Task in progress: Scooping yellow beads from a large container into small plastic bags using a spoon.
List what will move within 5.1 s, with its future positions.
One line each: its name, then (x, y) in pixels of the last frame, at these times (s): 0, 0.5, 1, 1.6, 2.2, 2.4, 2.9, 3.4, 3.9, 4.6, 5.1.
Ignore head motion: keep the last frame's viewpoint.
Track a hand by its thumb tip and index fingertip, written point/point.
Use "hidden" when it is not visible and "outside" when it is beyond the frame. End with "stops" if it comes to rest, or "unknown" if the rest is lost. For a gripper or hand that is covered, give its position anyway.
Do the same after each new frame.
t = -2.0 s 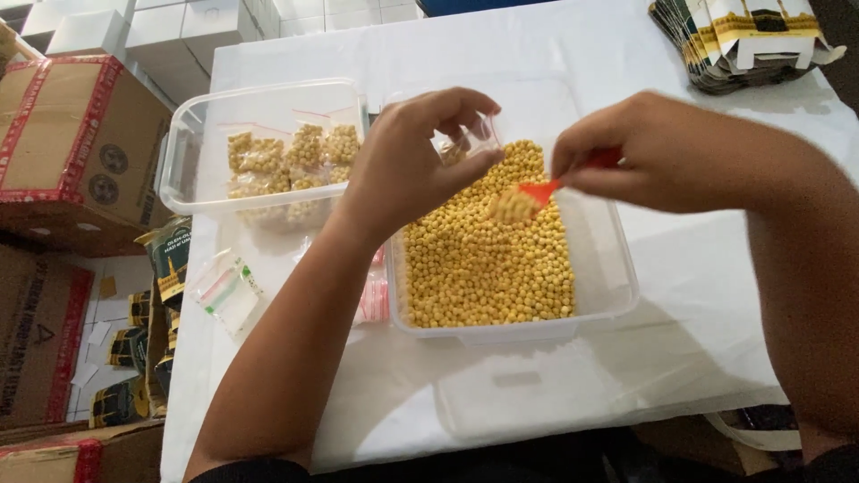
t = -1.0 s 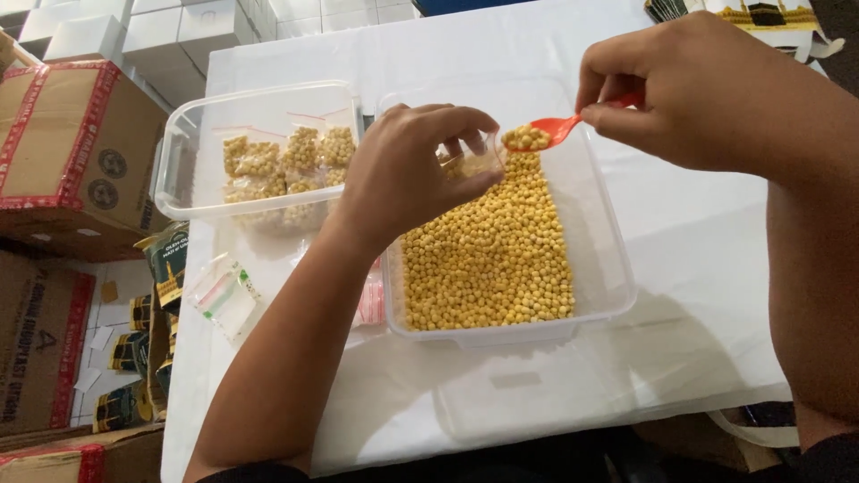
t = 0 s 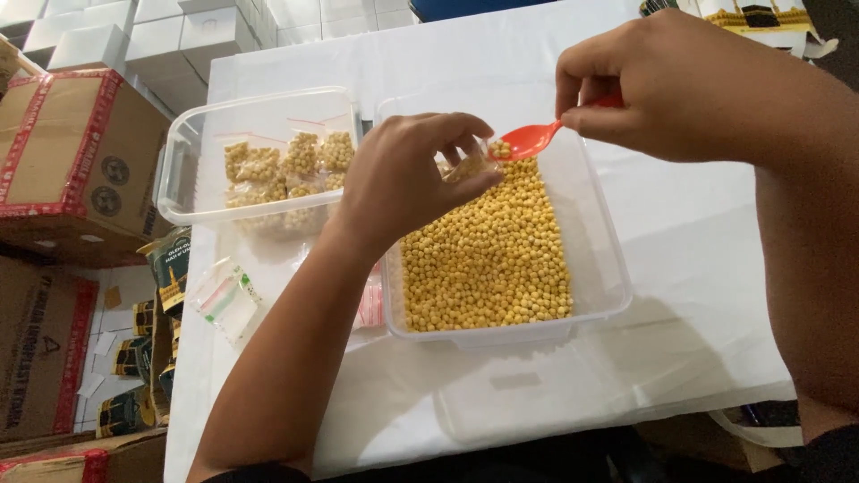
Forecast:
red plastic spoon: (554, 127) (557, 111) (531, 118) (481, 295) (573, 140) (568, 121) (561, 121) (548, 128) (511, 236) (485, 266) (485, 266)
small clear zip bag: (467, 161) (475, 147) (466, 160) (461, 121) (460, 152) (460, 155) (462, 155) (465, 156) (469, 155) (469, 145) (477, 128)
left hand: (500, 172)/(489, 139) (494, 163)/(484, 122) (494, 169)/(490, 143) (476, 129)/(464, 82) (489, 166)/(483, 128) (492, 174)/(484, 133) (492, 174)/(484, 133) (493, 172)/(486, 134) (499, 153)/(459, 144) (473, 120)/(453, 126) (464, 114)/(455, 124)
right hand: (577, 119)/(577, 128) (580, 104)/(582, 117) (596, 107)/(598, 126) (490, 273)/(516, 286) (593, 141)/(591, 144) (587, 117)/(587, 123) (576, 116)/(583, 129) (566, 124)/(575, 133) (533, 225)/(538, 244) (486, 122)/(492, 128) (487, 112)/(493, 112)

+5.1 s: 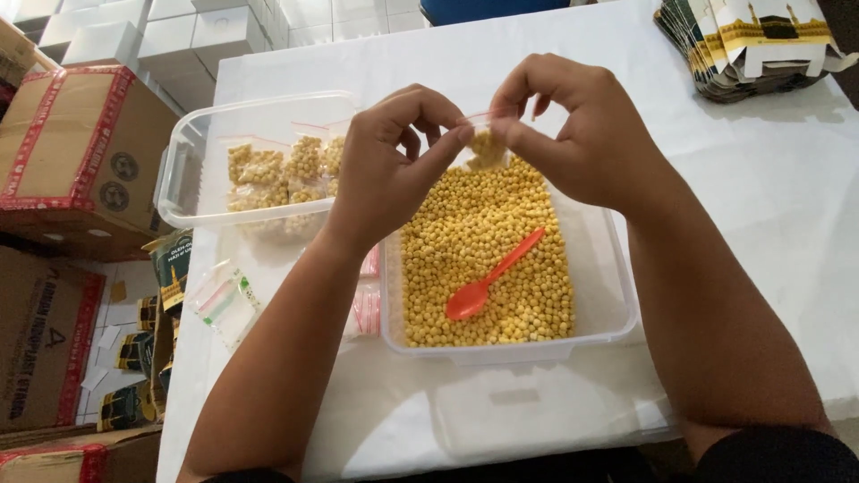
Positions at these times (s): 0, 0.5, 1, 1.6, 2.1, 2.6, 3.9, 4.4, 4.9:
small clear zip bag: (483, 141) (486, 139) (450, 107) hidden hidden hidden hidden hidden hidden
small clear zip bag: hidden hidden hidden hidden hidden (376, 197) (470, 145) stops
left hand: (471, 127)/(461, 137) (466, 126)/(455, 141) (466, 135)/(432, 66) (135, 198)/(161, 190) (297, 282)/(291, 302) (361, 216)/(332, 218) (482, 131)/(478, 139) (475, 142)/(448, 155) (472, 150)/(460, 163)
right hand: (494, 125)/(500, 125) (505, 116)/(508, 119) (488, 97)/(497, 93) (486, 108)/(498, 110) (495, 109)/(503, 113) (466, 228)/(438, 167) (461, 141)/(479, 158) (475, 145)/(474, 156) (480, 154)/(478, 159)

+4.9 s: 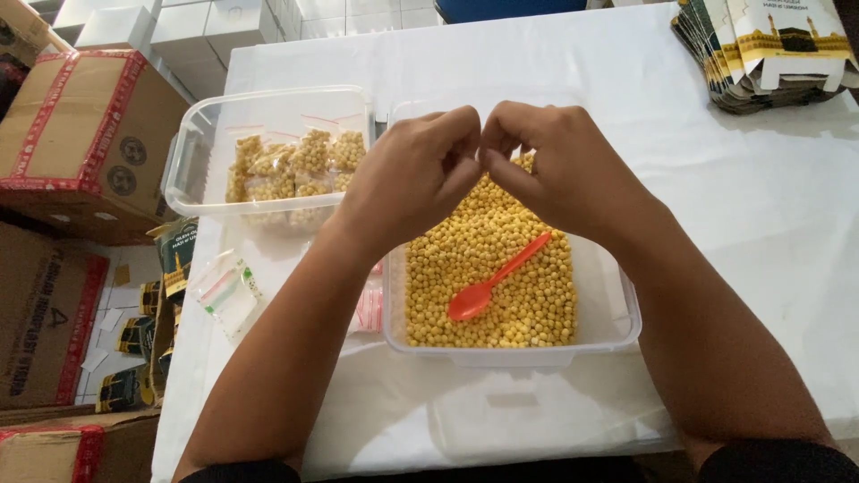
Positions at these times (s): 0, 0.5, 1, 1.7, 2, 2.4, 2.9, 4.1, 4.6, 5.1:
red plastic spoon: (494, 280) (494, 280) (494, 280) (494, 280) (494, 280) (494, 280) (495, 298) (571, 176) (574, 149) (564, 157)
small clear zip bag: (481, 148) (488, 149) (487, 137) (488, 142) (491, 155) (485, 152) (483, 142) (468, 166) (475, 177) (477, 178)
left hand: (480, 152)/(467, 165) (473, 161)/(458, 171) (500, 173)/(504, 113) (516, 150)/(500, 122) (511, 159)/(506, 126) (508, 167)/(503, 127) (500, 163)/(495, 123) (496, 175)/(496, 150) (503, 194)/(499, 162) (508, 198)/(502, 165)
right hand: (488, 156)/(486, 162) (504, 154)/(514, 165) (496, 139)/(513, 121) (493, 139)/(504, 139) (493, 141)/(514, 150) (494, 143)/(515, 146) (522, 270)/(537, 284) (593, 175)/(588, 178) (592, 142)/(600, 154) (579, 146)/(612, 158)

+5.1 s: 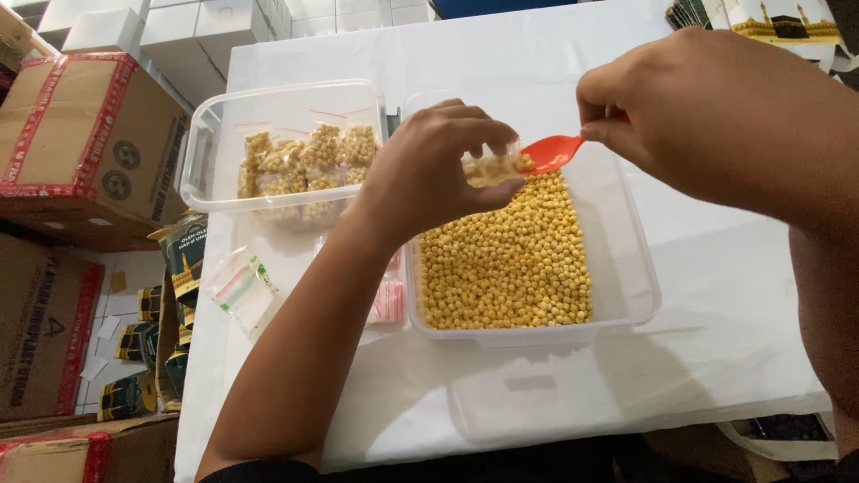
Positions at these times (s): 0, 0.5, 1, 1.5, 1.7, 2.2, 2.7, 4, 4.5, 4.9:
red plastic spoon: (574, 141) (530, 208) (514, 241) (600, 137) (597, 126) (578, 133) (557, 121) (455, 265) (506, 164) (526, 114)
small clear zip bag: (491, 164) (490, 118) (480, 111) (486, 160) (490, 161) (489, 163) (478, 153) hidden (506, 195) (492, 148)
left hand: (522, 182)/(515, 150) (505, 118)/(499, 84) (496, 112)/(494, 79) (511, 168)/(513, 136) (512, 178)/(512, 147) (511, 178)/(511, 150) (528, 165)/(525, 117) (474, 149)/(496, 146) (425, 103)/(445, 88) (476, 137)/(507, 124)
right hand: (592, 128)/(623, 140) (550, 203)/(553, 217) (530, 233)/(546, 250) (627, 138)/(619, 138) (625, 120)/(616, 123) (605, 125)/(601, 137) (589, 112)/(586, 122) (489, 249)/(499, 243) (515, 183)/(558, 184) (512, 148)/(508, 159)

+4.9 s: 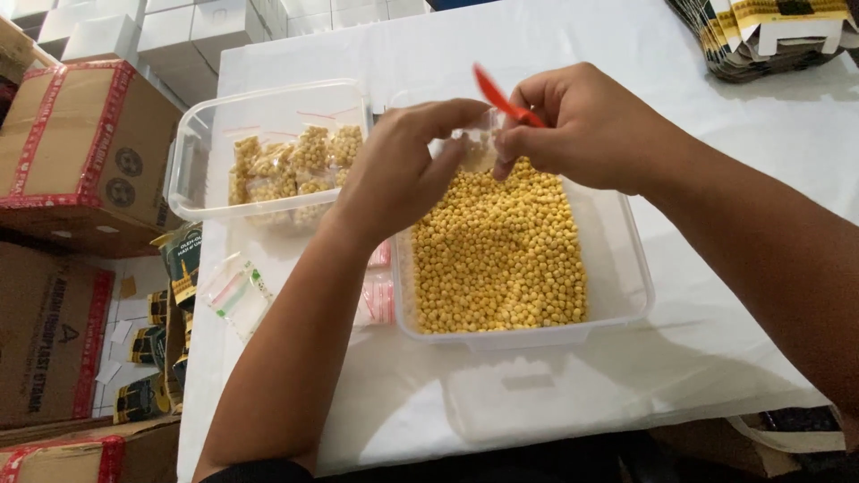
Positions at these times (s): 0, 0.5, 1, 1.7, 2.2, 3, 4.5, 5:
red plastic spoon: (510, 109) (507, 95) (545, 93) (492, 250) (586, 131) (569, 119) (560, 180) (573, 121)
small clear zip bag: (481, 145) (479, 138) (453, 122) (466, 113) (474, 145) (481, 155) (474, 138) (474, 153)
left hand: (463, 134)/(495, 119) (513, 161)/(499, 125) (476, 107)/(475, 106) (487, 117)/(482, 115) (506, 165)/(490, 136) (515, 181)/(495, 140) (509, 154)/(496, 122) (511, 174)/(496, 132)
right hand: (501, 144)/(497, 155) (494, 130)/(501, 145) (584, 83)/(579, 95) (506, 235)/(518, 255) (608, 127)/(609, 136) (594, 109)/(604, 119) (574, 179)/(582, 186) (588, 113)/(598, 122)

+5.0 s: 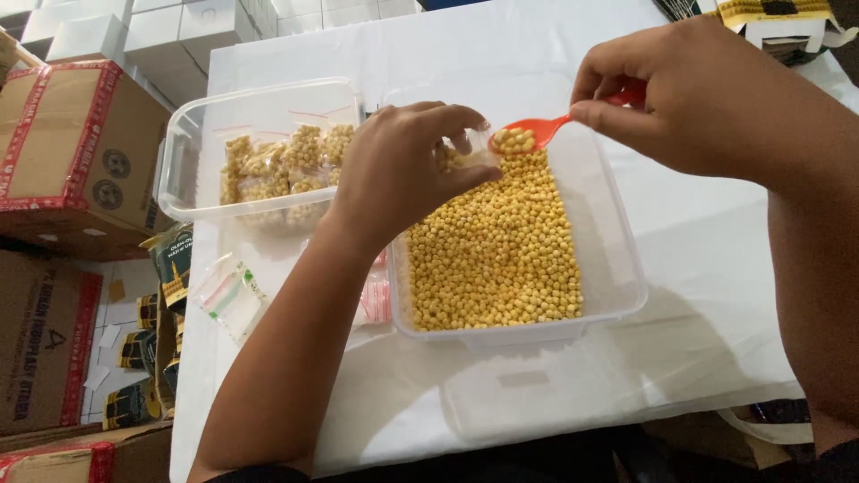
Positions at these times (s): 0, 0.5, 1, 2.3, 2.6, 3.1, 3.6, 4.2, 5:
red plastic spoon: (561, 121) (572, 107) (554, 114) (492, 259) stops
small clear zip bag: (464, 153) (466, 153) (463, 154) (470, 116) (477, 121) (487, 142) (475, 114) (235, 172) hidden
left hand: (501, 174)/(486, 132) (505, 175)/(485, 132) (503, 176)/(484, 133) (475, 117)/(462, 105) (462, 97)/(464, 110) (474, 118)/(472, 127) (490, 143)/(461, 85) (212, 153)/(207, 120) (315, 330)/(317, 331)
right hand: (576, 114)/(586, 122) (585, 102)/(599, 109) (568, 108)/(590, 116) (496, 90)/(502, 96) (502, 89)/(504, 97) (474, 116)/(493, 122) (501, 97)/(510, 96) (485, 108)/(495, 119) (491, 117)/(503, 120)

